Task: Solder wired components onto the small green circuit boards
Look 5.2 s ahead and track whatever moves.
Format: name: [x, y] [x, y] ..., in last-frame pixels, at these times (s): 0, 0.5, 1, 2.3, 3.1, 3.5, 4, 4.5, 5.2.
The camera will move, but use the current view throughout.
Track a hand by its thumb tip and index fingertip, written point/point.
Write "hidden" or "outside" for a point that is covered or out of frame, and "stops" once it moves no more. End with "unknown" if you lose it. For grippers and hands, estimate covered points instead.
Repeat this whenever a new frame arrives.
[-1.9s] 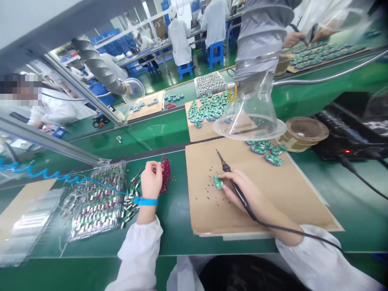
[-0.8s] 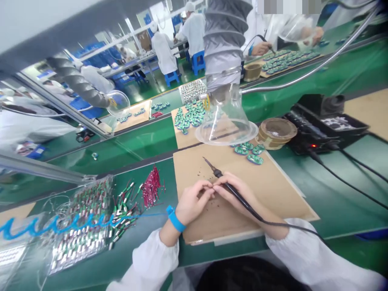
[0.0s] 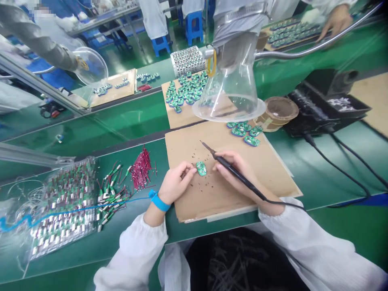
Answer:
black soldering iron: [229, 167] [241, 167] [237, 169] [237, 168] [210, 173] [218, 173] [220, 171] [224, 169] [221, 171]
short red wire: [193, 165] [195, 166] [195, 167] [195, 167] [188, 164] [198, 157] [196, 155] stops
wired green and silver component: hidden hidden hidden hidden hidden [116, 176] [91, 173] [193, 167] [192, 175]
left hand: [195, 170]/[194, 174] [193, 173]/[192, 178] [194, 172]/[192, 178] [195, 173]/[192, 178] [163, 162]/[162, 160] [124, 179]/[123, 177] [104, 167]/[103, 169] [205, 169]/[203, 168] [204, 174]/[203, 174]
right hand: [218, 166]/[217, 156] [230, 165]/[232, 168] [224, 169]/[227, 172] [225, 168]/[227, 170] [206, 173]/[195, 169] [208, 172]/[203, 169] [210, 169]/[203, 165] [210, 167]/[210, 165] [208, 170]/[208, 173]

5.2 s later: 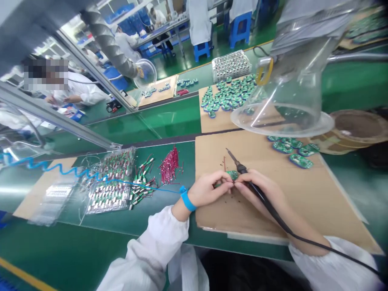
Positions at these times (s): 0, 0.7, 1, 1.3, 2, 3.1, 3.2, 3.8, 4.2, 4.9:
black soldering iron: [253, 188] [289, 176] [297, 176] stops
wired green and silver component: [219, 184] [223, 175] [225, 174] stops
left hand: [233, 186]/[231, 185] [230, 176]/[229, 178] stops
right hand: [238, 183]/[237, 186] [276, 173]/[277, 171] [282, 168]/[285, 178] [275, 169]/[278, 178] [275, 169]/[277, 178] [281, 168]/[282, 178] [282, 168]/[283, 178] [280, 168]/[281, 179] [277, 168]/[279, 179] [277, 169]/[279, 179]

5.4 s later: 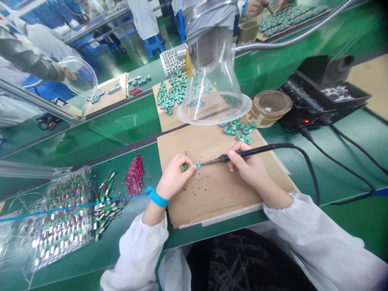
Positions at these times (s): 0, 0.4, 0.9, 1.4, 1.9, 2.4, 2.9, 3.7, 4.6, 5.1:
black soldering iron: [241, 154] [238, 156] [235, 157] [235, 157] [240, 154] [278, 147] [271, 154] [246, 163] [206, 176] [207, 177]
small green circuit board: [197, 166] [194, 169] [192, 169] [192, 169] [193, 170] [190, 192] [53, 150] stops
small green circuit board: hidden hidden hidden hidden hidden hidden [249, 137] [205, 165] [191, 170] [192, 171]
short red wire: [187, 154] [185, 157] [186, 158] [186, 158] [185, 157] [182, 173] hidden hidden hidden hidden
wired green and silver component: [184, 168] [181, 171] [182, 171] [183, 172] [183, 172] [175, 193] [50, 157] stops
left hand: [194, 167]/[193, 169] [192, 169]/[192, 173] [193, 170]/[192, 174] [193, 169]/[192, 174] [193, 169]/[191, 173] [180, 191]/[180, 189] [158, 138]/[157, 130] [147, 159]/[148, 155] [128, 162]/[129, 162] [125, 163]/[127, 164]
right hand: [228, 151]/[233, 159] [226, 153]/[231, 161] [223, 155]/[228, 162] [223, 154]/[228, 162] [230, 149]/[234, 157] [260, 141]/[251, 136] [257, 145]/[255, 137] [233, 161]/[230, 155] [197, 177]/[191, 172] [198, 177]/[191, 172]

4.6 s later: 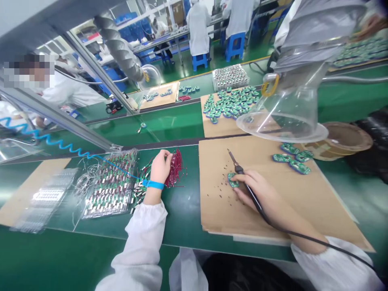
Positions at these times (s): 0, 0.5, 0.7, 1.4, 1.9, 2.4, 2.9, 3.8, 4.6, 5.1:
black soldering iron: [250, 190] [250, 190] [249, 189] [283, 182] [281, 188] [278, 189] [276, 190] [277, 190] [275, 189] [277, 187]
short red wire: hidden hidden [172, 156] [227, 177] stops
left hand: [170, 155]/[170, 155] [168, 155]/[169, 156] [178, 156]/[178, 157] [227, 181]/[225, 183] [227, 183]/[225, 187] stops
right hand: [238, 188]/[233, 181] [240, 188]/[233, 181] [238, 188]/[233, 181] [268, 179]/[272, 171] [268, 184]/[270, 185] [263, 185]/[266, 187] [260, 186]/[263, 188] [262, 187]/[264, 187] [261, 184]/[262, 186] [264, 182]/[265, 186]

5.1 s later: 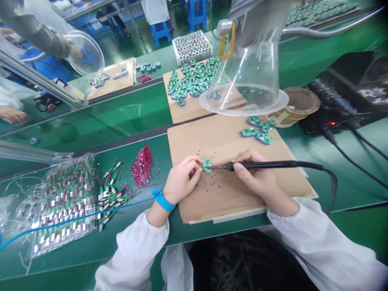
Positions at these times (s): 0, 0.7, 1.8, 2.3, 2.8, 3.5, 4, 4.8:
black soldering iron: [246, 165] [248, 161] [249, 156] [225, 175] [221, 178] [233, 172] [239, 170] [242, 174]
small green circuit board: [207, 166] [207, 166] [207, 166] [210, 174] [211, 180] [216, 171] [221, 170] [220, 168]
short red wire: [201, 165] [201, 165] [202, 170] [198, 170] [200, 169] [207, 158] [210, 158] [208, 155]
wired green and silver component: hidden hidden hidden hidden [111, 165] [175, 168] [204, 179] [204, 173]
left hand: [200, 170]/[198, 176] [200, 171]/[199, 176] [203, 174]/[202, 176] [129, 157]/[127, 153] [110, 167]/[111, 168] [171, 158]/[169, 156] [213, 169]/[207, 167] [218, 172]/[216, 173]
right hand: [234, 163]/[235, 166] [236, 159]/[238, 161] [240, 156]/[239, 151] [213, 180]/[207, 170] [216, 182]/[207, 175] [220, 173]/[216, 161] [226, 168]/[220, 165] [223, 173]/[223, 173]

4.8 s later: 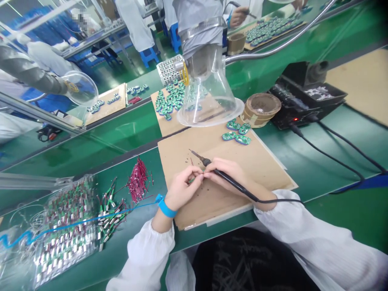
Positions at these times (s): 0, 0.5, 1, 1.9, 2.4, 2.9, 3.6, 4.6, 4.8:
black soldering iron: [222, 175] [222, 175] [240, 164] stops
right hand: [206, 176]/[207, 176] [206, 177]/[207, 177] [226, 164]/[224, 158] [229, 163]/[233, 165] [228, 164]/[232, 165] stops

